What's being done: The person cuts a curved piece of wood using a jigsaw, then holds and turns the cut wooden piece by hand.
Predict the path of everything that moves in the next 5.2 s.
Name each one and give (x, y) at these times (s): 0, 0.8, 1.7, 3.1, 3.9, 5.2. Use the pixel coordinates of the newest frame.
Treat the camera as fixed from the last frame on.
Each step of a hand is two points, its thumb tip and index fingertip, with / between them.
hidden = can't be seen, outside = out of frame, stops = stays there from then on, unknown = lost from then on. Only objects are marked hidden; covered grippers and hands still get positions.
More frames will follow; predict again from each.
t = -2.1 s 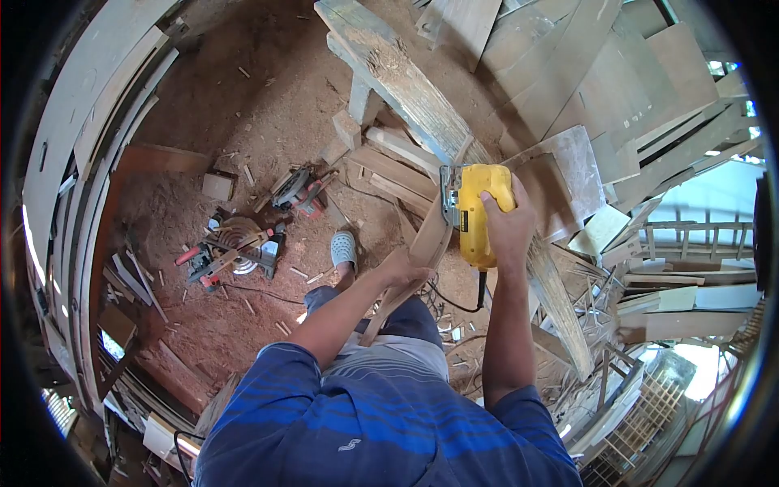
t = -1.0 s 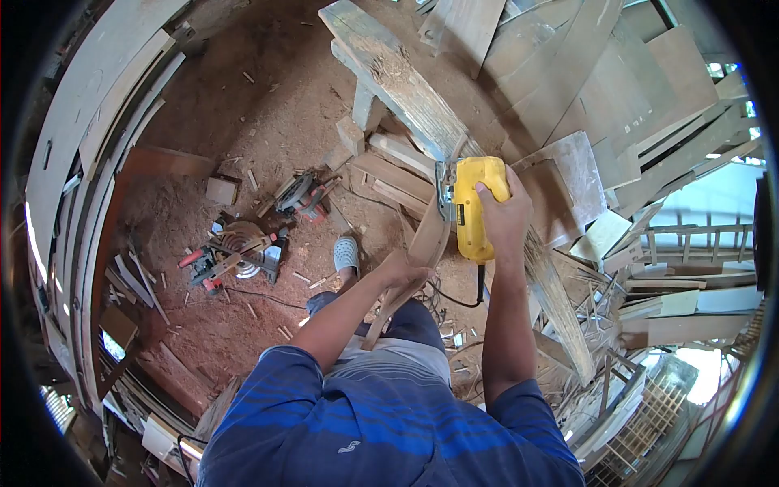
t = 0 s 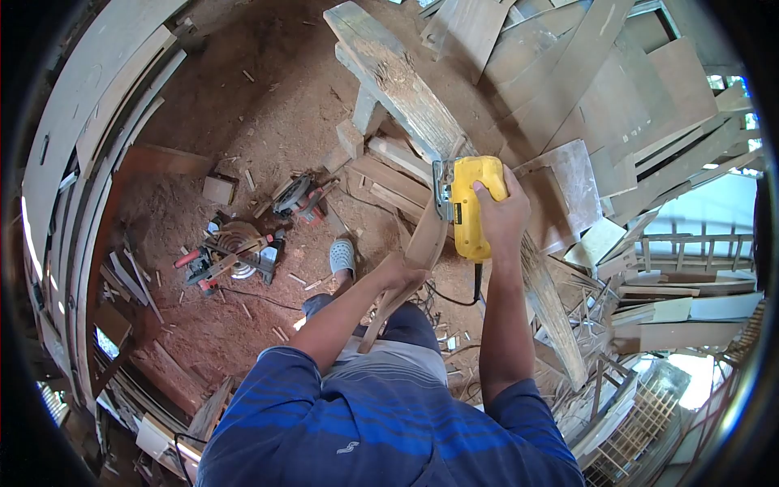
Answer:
yellow jigsaw: (472, 202) (469, 198) (468, 188) (586, 212) (567, 280) (531, 258)
long curved wooden strip: (436, 246) (435, 243) (434, 239) (414, 202) (502, 182) (633, 217)
tapered wooden offcut: (424, 235) (423, 233) (422, 228) (393, 193) (437, 139) (564, 162)
left hand: (427, 278)/(416, 269) (426, 277)/(413, 269) (424, 271)/(413, 265) (402, 250)/(393, 244) (490, 237)/(479, 218) (624, 253)/(618, 236)
right hand: (479, 185)/(504, 167) (477, 179)/(499, 161) (472, 168)/(496, 151) (611, 233)/(627, 214) (586, 291)/(589, 276) (547, 269)/(549, 263)

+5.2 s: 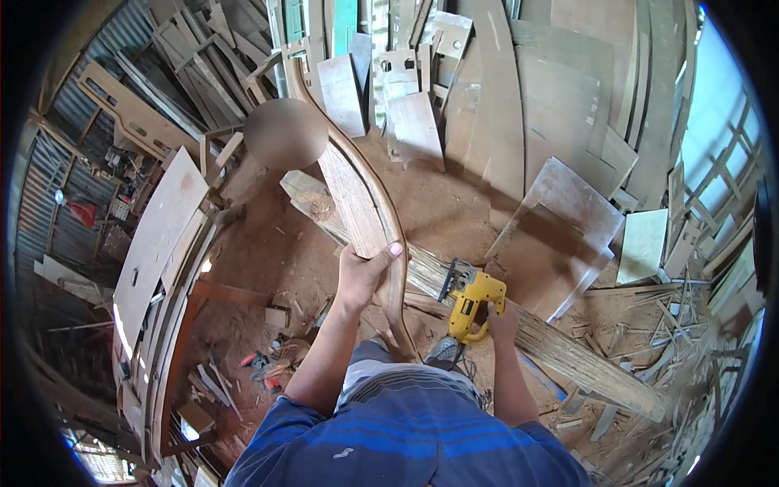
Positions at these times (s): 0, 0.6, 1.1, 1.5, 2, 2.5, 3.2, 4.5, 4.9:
yellow jigsaw: (472, 300) (457, 315) stops
long curved wooden strip: (387, 213) (458, 220) (467, 237) (467, 195) (532, 163) (523, 126) (245, 120) (157, 243) (167, 247)
tapered wooden offcut: (358, 213) (418, 215) (349, 215) (369, 242) (388, 237) (383, 245) (378, 256) stops
left hand: (396, 247)/(393, 237) (448, 287)/(451, 271) (354, 248)/(359, 252) (367, 265)/(352, 252) (393, 262)/(371, 249) (498, 204)/(503, 171) (261, 206)/(270, 181) (141, 258)/(144, 243) (150, 278)/(145, 247)
right hand: (489, 303)/(499, 297) (435, 317)/(438, 295) (426, 330)/(423, 307) (430, 291)/(421, 269) (510, 240)/(486, 224) (525, 255)/(494, 255) (342, 281)/(347, 258) (273, 270)/(266, 218) (320, 257)/(322, 212)

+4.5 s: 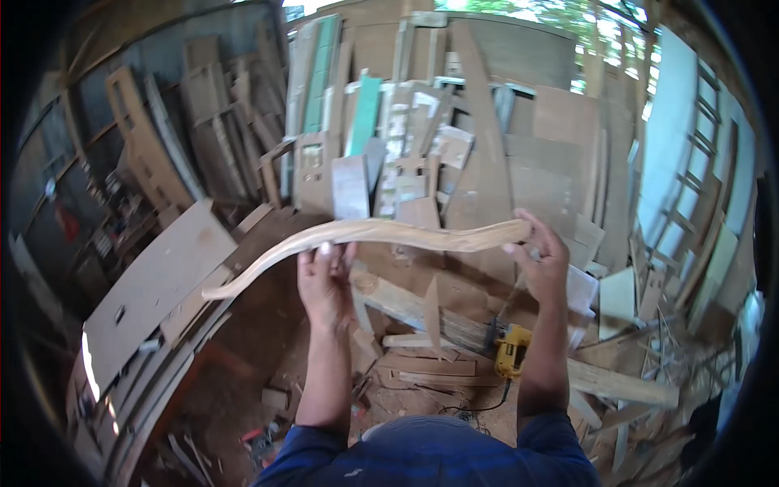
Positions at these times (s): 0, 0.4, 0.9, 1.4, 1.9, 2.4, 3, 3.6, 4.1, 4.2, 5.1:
long curved wooden strip: (371, 230) (307, 257) (305, 262) (334, 258) (353, 260) (333, 268) (313, 280) (361, 271) (387, 270) (387, 273) (430, 285)
left hand: (325, 244)/(321, 234) (326, 269)/(308, 242) (342, 274)/(325, 243) (379, 277)/(365, 246) (405, 287)/(395, 255) (387, 296)/(377, 264) (368, 301)/(356, 270) (381, 294)/(378, 265) (346, 290)/(340, 259) (343, 295)/(338, 266) (345, 314)/(334, 291)
right hand: (508, 247)/(520, 213) (482, 268)/(487, 238) (485, 280)/(489, 252) (503, 303)/(509, 278) (504, 323)/(510, 300) (483, 332)/(488, 306) (416, 316)/(424, 290) (470, 297)/(478, 276) (445, 288)/(452, 262) (434, 287)/(435, 264) (530, 264)/(549, 219)

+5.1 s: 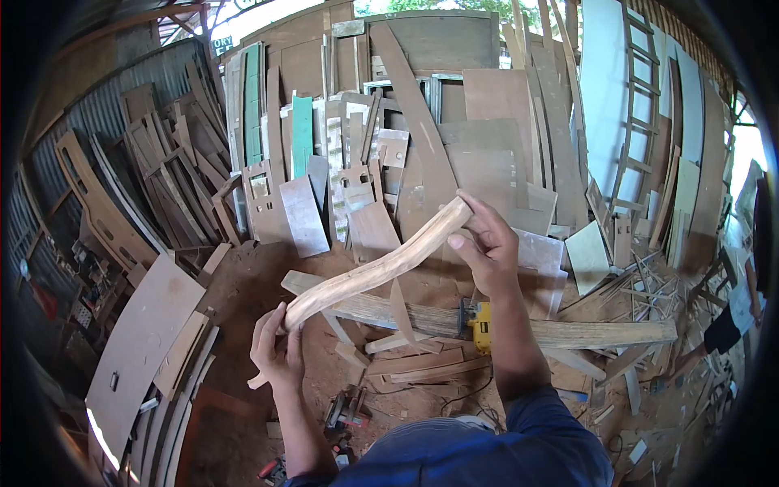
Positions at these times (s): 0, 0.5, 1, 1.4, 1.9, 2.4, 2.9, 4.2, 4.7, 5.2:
long curved wooden strip: (359, 279) (420, 260) (441, 256) (445, 258) (456, 261) (492, 240) (538, 242) (356, 335) (199, 464) outside
left hand: (297, 323)/(281, 304) (365, 312)/(349, 293) (393, 307)/(378, 291) (402, 312)/(388, 293) (415, 315)/(414, 302) (456, 283)/(460, 280) (503, 275)/(510, 272) (350, 391)/(352, 389) outside unknown
right hand: (448, 239)/(459, 193) (496, 205)/(501, 173) (504, 218)/(500, 195) (507, 214)/(506, 193) (518, 202)/(516, 184) (534, 212)/(528, 195) (570, 221)/(562, 212) (379, 288)/(325, 273) (175, 406)/(164, 405) (141, 483)/outside

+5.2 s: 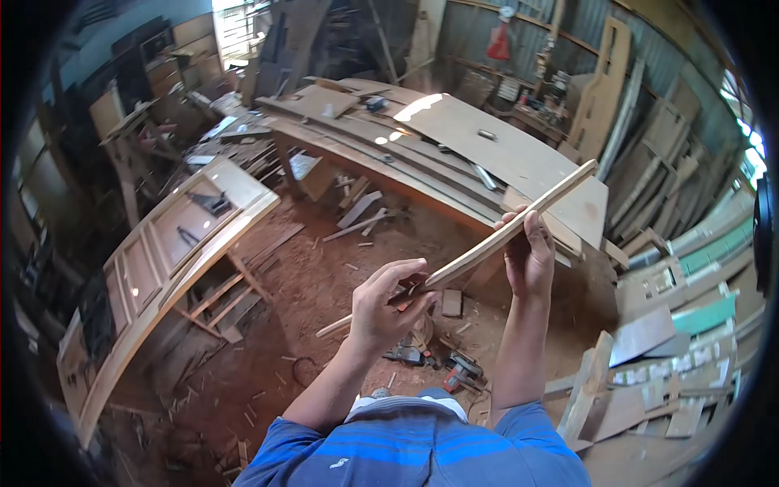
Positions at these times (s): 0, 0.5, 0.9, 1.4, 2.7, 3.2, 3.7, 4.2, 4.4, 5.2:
long curved wooden strip: (469, 259) (419, 251) (371, 275) (231, 291) (68, 321) (61, 350) (47, 343) (44, 337) (46, 337) hidden
left hand: (431, 293)/(423, 264) (381, 302)/(364, 289) (336, 352)/(327, 346) (239, 361)/(246, 361) (81, 351)/(88, 349) (71, 379)/(76, 376) (55, 373)/(59, 371) (52, 366)/(56, 364) (53, 363)/(58, 361) unknown
right hand: (535, 215)/(522, 207) (499, 207)/(483, 203) (415, 236)/(407, 232) (242, 258)/(243, 250) (66, 299)/(63, 299) (63, 326)/(62, 321) (46, 331)/(45, 331) (43, 325)/(41, 326) (45, 323)/(45, 325) (83, 361)/(81, 354)

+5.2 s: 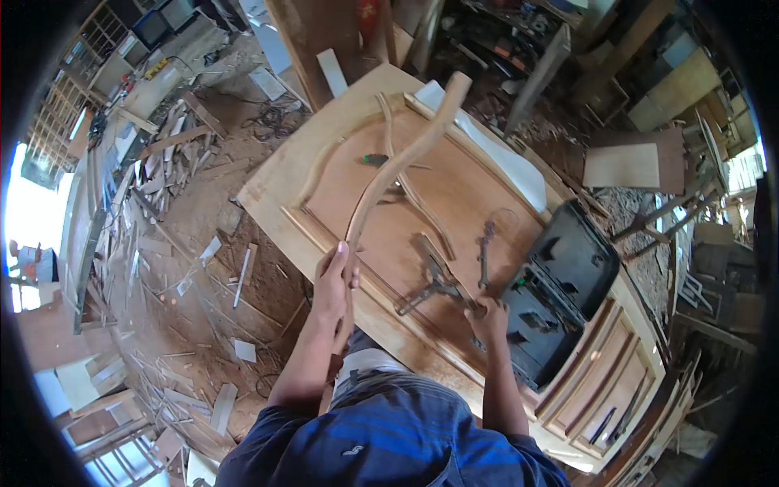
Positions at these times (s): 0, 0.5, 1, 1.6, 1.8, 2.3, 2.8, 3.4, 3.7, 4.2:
long curved wooden strip: (371, 195) (302, 170) (306, 179) (332, 207) (372, 249) (365, 338) (211, 274) (121, 295) (95, 247) (116, 158)
left hand: (342, 243)/(363, 250) (307, 205)/(326, 188) (304, 204)/(328, 177) (347, 279)/(376, 241) (398, 345)/(414, 318) outside outside/(207, 486) (138, 332)/(133, 320) (112, 258)/(112, 254) (119, 160)/(125, 158)
right hand: (469, 312)/(480, 298) (462, 302)/(468, 292) (431, 280)/(422, 267) (432, 330)/(424, 326) (471, 364)/(458, 355) (459, 391)/(446, 384) (328, 349)/(326, 348) (190, 320)/(192, 323) (160, 247)/(166, 253) (168, 162)/(172, 173)

